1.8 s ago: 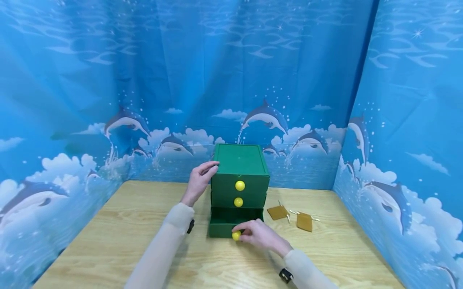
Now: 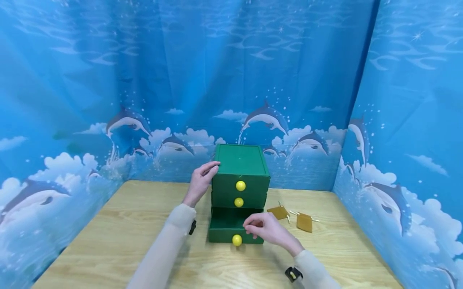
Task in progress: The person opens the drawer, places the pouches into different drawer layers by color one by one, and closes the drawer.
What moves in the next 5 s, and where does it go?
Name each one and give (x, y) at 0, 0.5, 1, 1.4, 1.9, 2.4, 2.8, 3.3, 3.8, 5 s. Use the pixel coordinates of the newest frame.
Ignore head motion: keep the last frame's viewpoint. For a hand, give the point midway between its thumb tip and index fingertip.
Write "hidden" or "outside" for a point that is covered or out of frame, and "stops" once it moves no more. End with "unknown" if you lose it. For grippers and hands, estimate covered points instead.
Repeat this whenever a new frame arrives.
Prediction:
right hand: (244, 229) (259, 215) (270, 210) (275, 211) (280, 208) (282, 211) (280, 211) (280, 214) (281, 209) (279, 207)

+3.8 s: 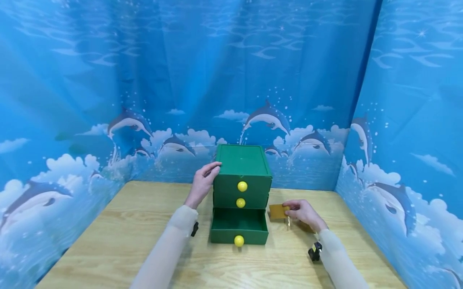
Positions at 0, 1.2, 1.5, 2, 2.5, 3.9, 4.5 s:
mustard drawstring pouch: (279, 212) (276, 213) (273, 214) (262, 219) (252, 217) (244, 226) (244, 226)
right hand: (283, 210) (281, 208) (279, 209) (268, 214) (258, 213) (253, 217) (264, 213)

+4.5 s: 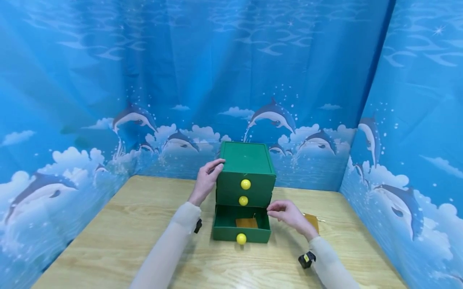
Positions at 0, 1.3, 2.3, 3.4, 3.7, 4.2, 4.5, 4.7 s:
mustard drawstring pouch: (311, 223) (311, 223) (310, 224) (303, 228) (297, 226) (292, 222) (287, 216) (282, 214)
right hand: (267, 212) (293, 214) (311, 220) (305, 226) (301, 225) (297, 220) (292, 215) (288, 213)

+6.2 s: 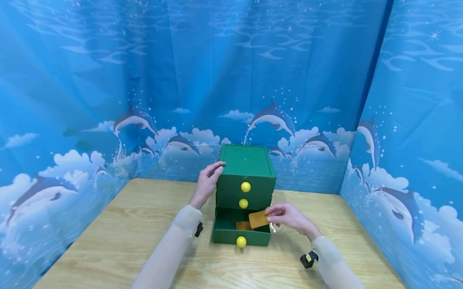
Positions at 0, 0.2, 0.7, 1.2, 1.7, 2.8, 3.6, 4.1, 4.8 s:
mustard drawstring pouch: (260, 219) (257, 217) (249, 218) (240, 219) (233, 221) (229, 222) stops
right hand: (265, 218) (262, 217) (253, 218) (246, 219) (238, 223) (240, 220) (241, 225) (239, 238) (237, 242)

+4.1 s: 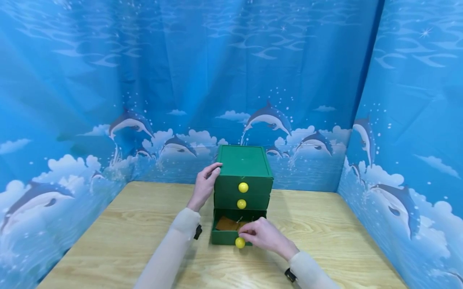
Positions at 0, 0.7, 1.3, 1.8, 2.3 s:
right hand: (237, 238) (236, 243) (235, 241) (235, 234) (236, 227)

